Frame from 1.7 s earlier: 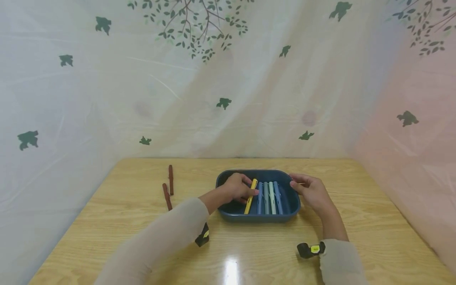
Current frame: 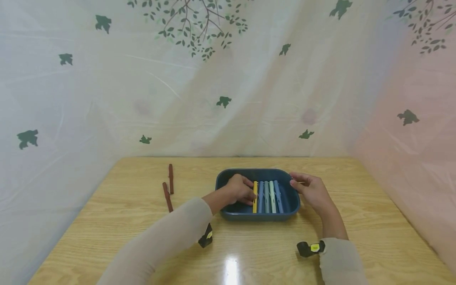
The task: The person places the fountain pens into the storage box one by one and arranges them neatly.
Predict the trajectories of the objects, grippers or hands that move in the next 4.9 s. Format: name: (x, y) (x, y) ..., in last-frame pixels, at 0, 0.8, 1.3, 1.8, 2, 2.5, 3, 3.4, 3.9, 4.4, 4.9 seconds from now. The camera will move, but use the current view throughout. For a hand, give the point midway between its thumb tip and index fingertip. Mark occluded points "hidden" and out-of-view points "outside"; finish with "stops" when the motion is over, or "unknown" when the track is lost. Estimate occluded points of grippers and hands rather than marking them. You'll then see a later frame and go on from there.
dark red fountain pen: (168, 199) (168, 199) (168, 199) (168, 199) (168, 199) (168, 199) (168, 199) (167, 197) (166, 198) (163, 198) (158, 195)
left hand: (255, 192) (245, 179) (232, 169) (213, 163) (204, 163) (181, 168) (166, 180) (165, 185) (167, 189) (168, 191) (164, 188)

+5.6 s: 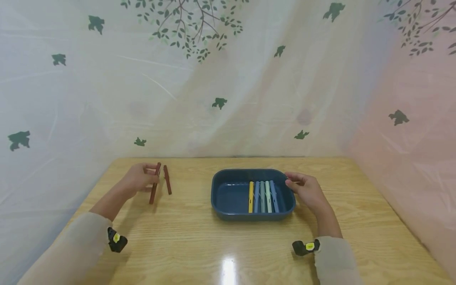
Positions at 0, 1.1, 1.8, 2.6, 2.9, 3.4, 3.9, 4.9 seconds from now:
dark red fountain pen: (155, 183) (174, 165) (196, 162) (216, 169) (223, 172) (231, 176) (238, 184) (242, 196)
left hand: (160, 174) (179, 155) (201, 153) (220, 161) (227, 164) (236, 167) (243, 175) (247, 191)

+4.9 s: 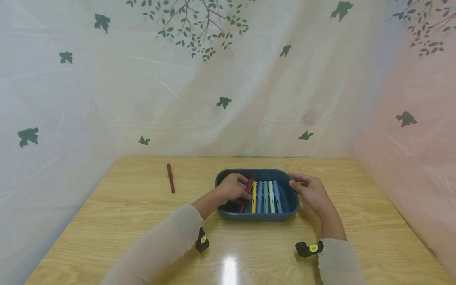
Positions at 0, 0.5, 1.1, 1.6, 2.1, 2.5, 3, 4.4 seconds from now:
left hand: (250, 191) (249, 193) (250, 192) (250, 191) (249, 191) (250, 191) (247, 183) (189, 159)

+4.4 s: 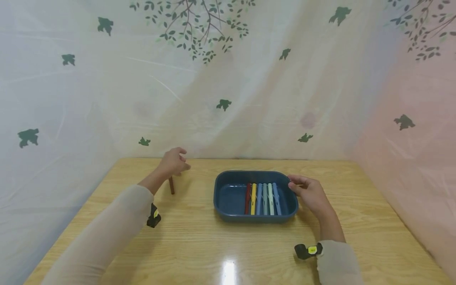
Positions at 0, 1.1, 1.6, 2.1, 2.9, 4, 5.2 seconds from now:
dark red fountain pen: (170, 180) (171, 181) (171, 180) (171, 179) (172, 176) (183, 173) (212, 175)
left hand: (189, 160) (173, 172) (174, 173) (173, 172) (176, 171) (187, 166) (217, 168)

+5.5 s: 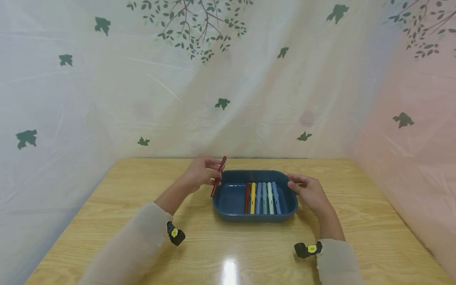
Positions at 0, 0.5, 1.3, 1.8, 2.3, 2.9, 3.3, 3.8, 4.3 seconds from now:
dark red fountain pen: (219, 177) (232, 181) (241, 192) (241, 195) stops
left hand: (223, 169) (235, 172) (244, 184) (244, 189) (244, 192) stops

